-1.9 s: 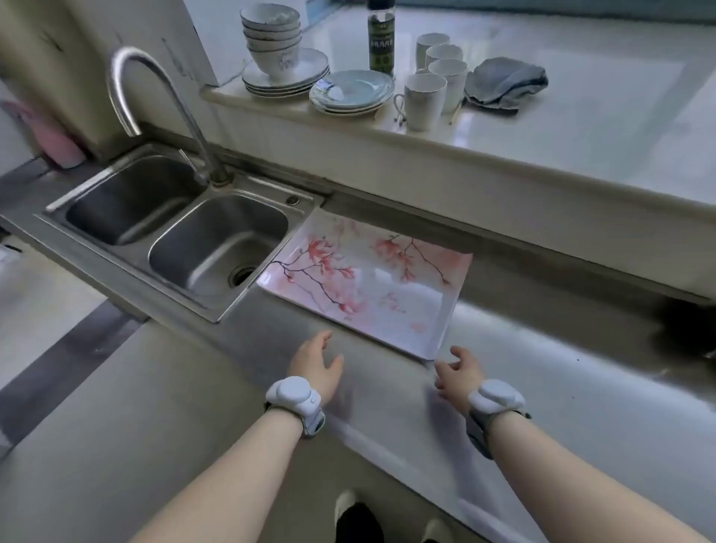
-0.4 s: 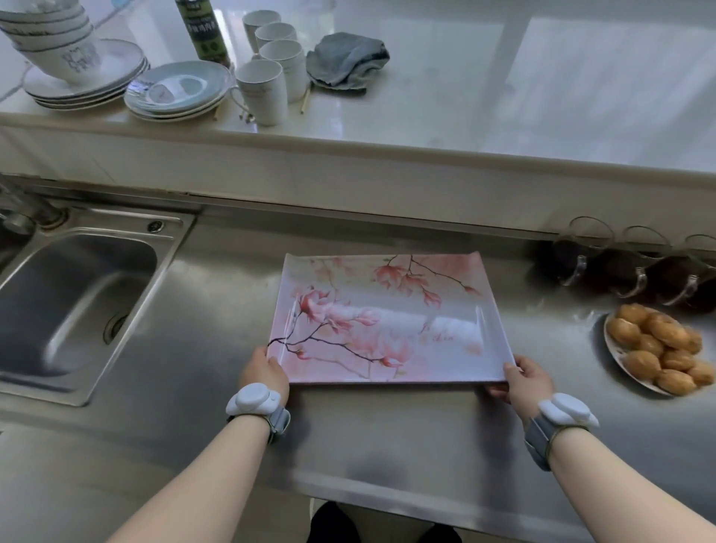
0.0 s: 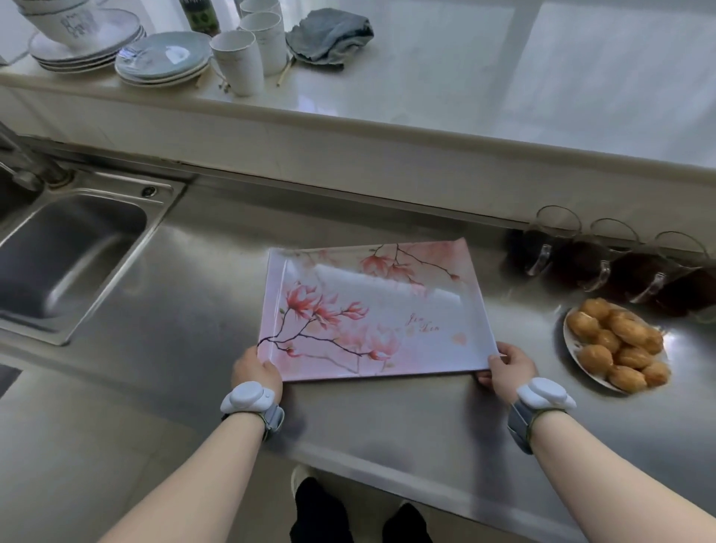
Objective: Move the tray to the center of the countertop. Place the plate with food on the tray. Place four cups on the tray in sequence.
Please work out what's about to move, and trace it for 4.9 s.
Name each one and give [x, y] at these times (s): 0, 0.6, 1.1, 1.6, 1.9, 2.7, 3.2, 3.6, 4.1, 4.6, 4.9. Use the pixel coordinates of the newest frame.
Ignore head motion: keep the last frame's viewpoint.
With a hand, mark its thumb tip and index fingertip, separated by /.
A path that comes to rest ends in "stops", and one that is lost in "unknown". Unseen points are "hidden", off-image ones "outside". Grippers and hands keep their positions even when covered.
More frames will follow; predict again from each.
small plate of round pastries: [616, 347] [616, 347] [616, 347] [611, 348] [606, 347] [378, 311] [329, 308] [318, 306] [311, 307] stops
left hand: [261, 364]/[263, 357] [371, 331]/[362, 298] [552, 339]/[547, 319] [563, 337]/[570, 338] [555, 343]/[558, 331] [331, 311]/[339, 297] [277, 309]/[289, 305] [267, 301]/[275, 305] [377, 252]/[375, 233] [521, 268]/[508, 247] [541, 262]/[552, 267]
right hand: [492, 357]/[487, 345] [521, 366]/[532, 344] [684, 383]/[689, 365] [671, 370]/[652, 358] [669, 368]/[659, 360] [427, 315]/[425, 314] [371, 314]/[370, 311] [361, 313]/[359, 309] [442, 267]/[449, 245] [597, 282]/[612, 272] [595, 284]/[586, 281]

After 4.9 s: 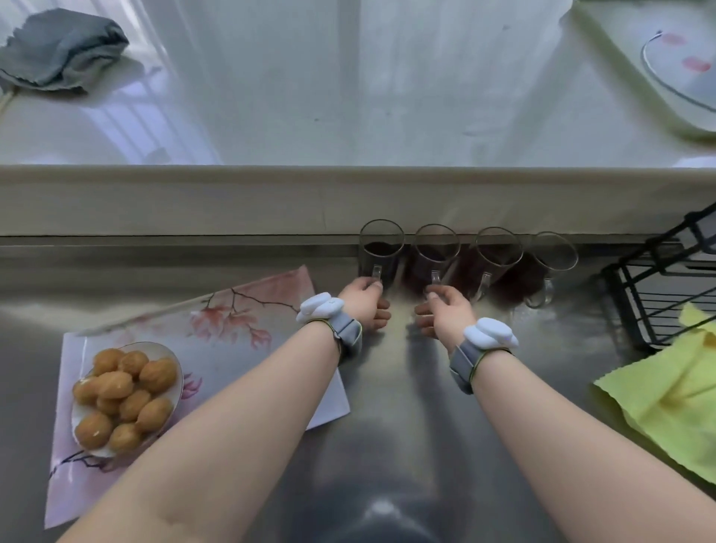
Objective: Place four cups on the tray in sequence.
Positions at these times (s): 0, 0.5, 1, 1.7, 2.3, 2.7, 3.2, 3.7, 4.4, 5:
glass mug of dark tea: [380, 252] [364, 255] [255, 273] [209, 300] stops
glass mug of dark tea: [432, 256] [425, 253] [320, 256] [271, 287] stops
glass mug of dark tea: [487, 262] [487, 262] [487, 262] [487, 262] [487, 262] [487, 262] [487, 261] [476, 272] [295, 351] [221, 391]
glass mug of dark tea: [538, 268] [538, 268] [538, 268] [538, 268] [538, 268] [538, 268] [539, 267] [539, 276] [361, 334] [277, 379]
left hand: [376, 283]/[385, 287] [359, 282]/[370, 298] [255, 307]/[263, 324] [211, 332]/[219, 348] [253, 359]/[251, 373] [379, 312]/[373, 290] [479, 292]/[476, 288] [469, 294]/[479, 312] [289, 396]/[300, 417] [213, 436]/[226, 456]
right hand: [432, 294]/[426, 291] [428, 280]/[419, 298] [332, 290]/[323, 309] [287, 313]/[280, 332] [306, 317]/[317, 303] [421, 315]/[433, 285] [536, 300]/[546, 292] [536, 299]/[530, 315] [378, 370]/[374, 394] [300, 409]/[297, 435]

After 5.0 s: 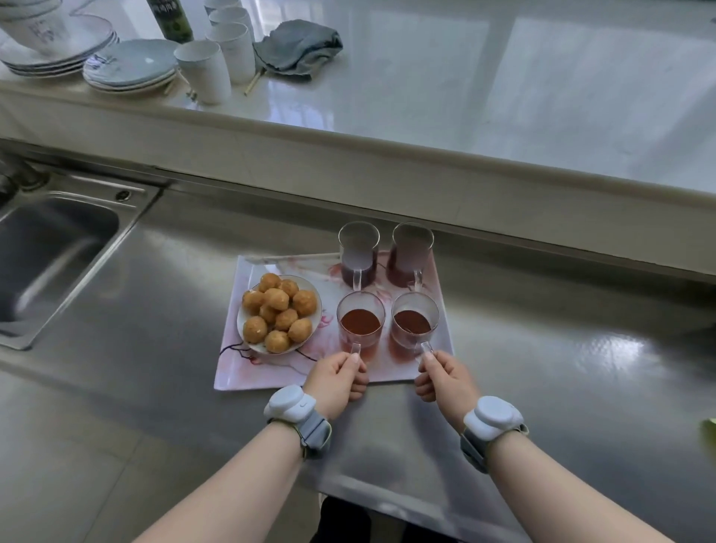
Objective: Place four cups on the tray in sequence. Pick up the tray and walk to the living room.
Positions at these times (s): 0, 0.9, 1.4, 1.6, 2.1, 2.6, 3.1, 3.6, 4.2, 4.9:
pink floral tray: [337, 316] [337, 316] [336, 311] [337, 313] [331, 331] [283, 430] outside hidden hidden hidden
left hand: [354, 355]/[364, 371] [220, 326]/[220, 327] [231, 317]/[225, 335] [228, 317]/[225, 334] [199, 339]/[199, 355] [109, 531]/outside outside unknown
right hand: [425, 354]/[421, 374] [444, 311]/[450, 294] [427, 306]/[428, 300] [428, 306]/[428, 298] [435, 316]/[439, 301] [381, 348]/[380, 335] outside outside unknown

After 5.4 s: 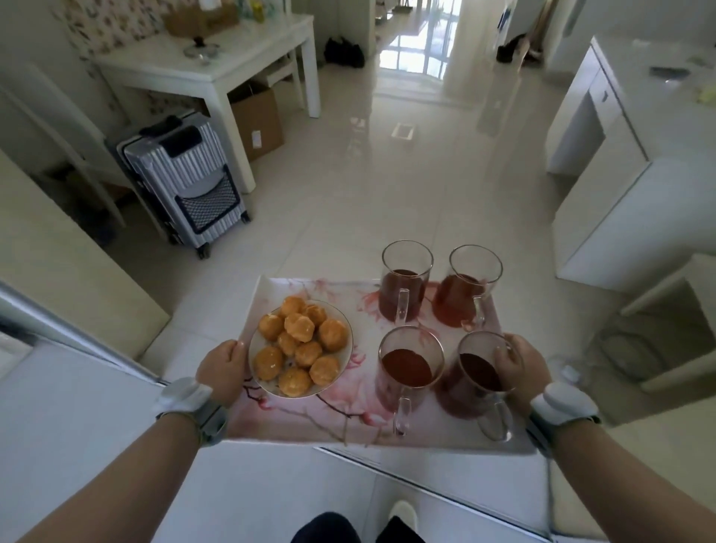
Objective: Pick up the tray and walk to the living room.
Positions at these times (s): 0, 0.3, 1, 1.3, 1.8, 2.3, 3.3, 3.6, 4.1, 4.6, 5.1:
pink floral tray: [378, 360] [381, 282] [379, 156] [396, 117] [400, 84] [406, 58] [416, 16] [420, 9] [428, 1] outside outside
left hand: [239, 340]/[242, 358] [264, 268]/[267, 285] [303, 139]/[304, 154] [327, 112]/[329, 124] [344, 77]/[345, 89] [359, 48]/[358, 59] [380, 13]/[379, 21] [387, 4]/[386, 12] outside/[395, 5] outside outside
right hand: [487, 344]/[489, 343] [471, 264]/[471, 263] [444, 150]/[444, 152] [446, 100]/[448, 108] [443, 72]/[444, 78] [445, 52]/[446, 56] [444, 8]/[444, 13] [447, 1]/[446, 6] outside outside outside

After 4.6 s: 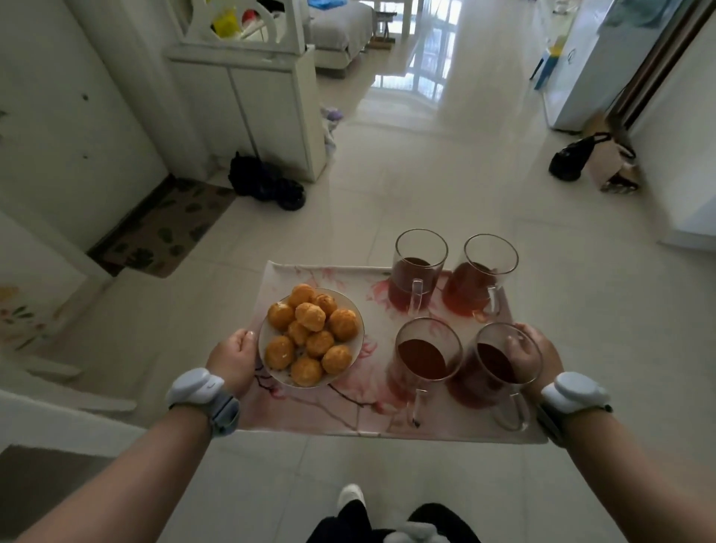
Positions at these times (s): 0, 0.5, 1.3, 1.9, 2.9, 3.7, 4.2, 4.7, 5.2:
pink floral tray: [390, 348] [420, 221] [430, 110] [445, 65] [433, 15] outside outside outside outside
left hand: [251, 332]/[257, 347] [320, 210]/[322, 224] [360, 104]/[360, 115] [387, 61]/[387, 72] [389, 11]/[388, 20] outside outside outside outside
right hand: [498, 332]/[499, 330] [497, 204]/[497, 203] [485, 101]/[483, 100] [490, 55]/[490, 55] [466, 7]/[467, 8] outside outside outside outside

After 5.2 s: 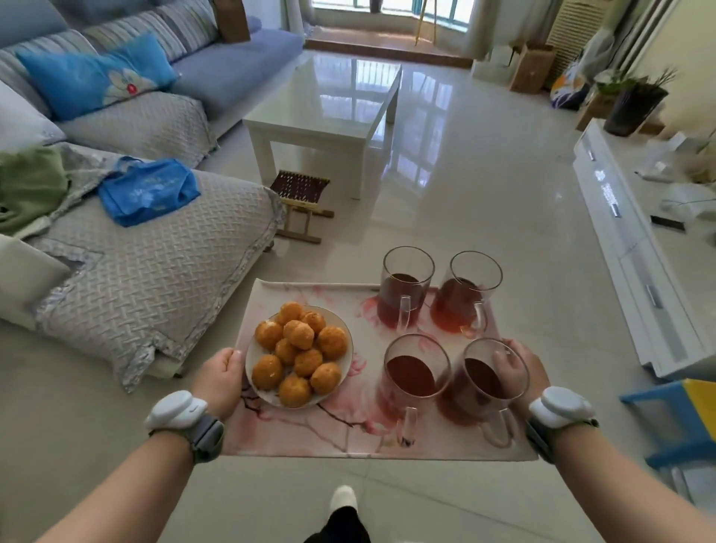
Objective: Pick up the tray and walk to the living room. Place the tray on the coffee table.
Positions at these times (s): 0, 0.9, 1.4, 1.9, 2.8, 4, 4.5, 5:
pink floral tray: [377, 367] [413, 168] [397, 115] [405, 88] [369, 70] [342, 112] [339, 118] [338, 120]
left hand: [238, 350]/[244, 369] [330, 165]/[331, 179] [332, 106]/[335, 118] [350, 85]/[352, 94] [329, 73]/[331, 81] [318, 123]/[322, 126] [315, 127]/[319, 131] [314, 129]/[316, 133]
right hand: [488, 348]/[490, 355] [473, 154]/[474, 153] [445, 106]/[446, 108] [445, 77]/[445, 78] [397, 64]/[396, 61] [358, 100]/[358, 101] [356, 106]/[357, 109] [357, 109]/[358, 111]

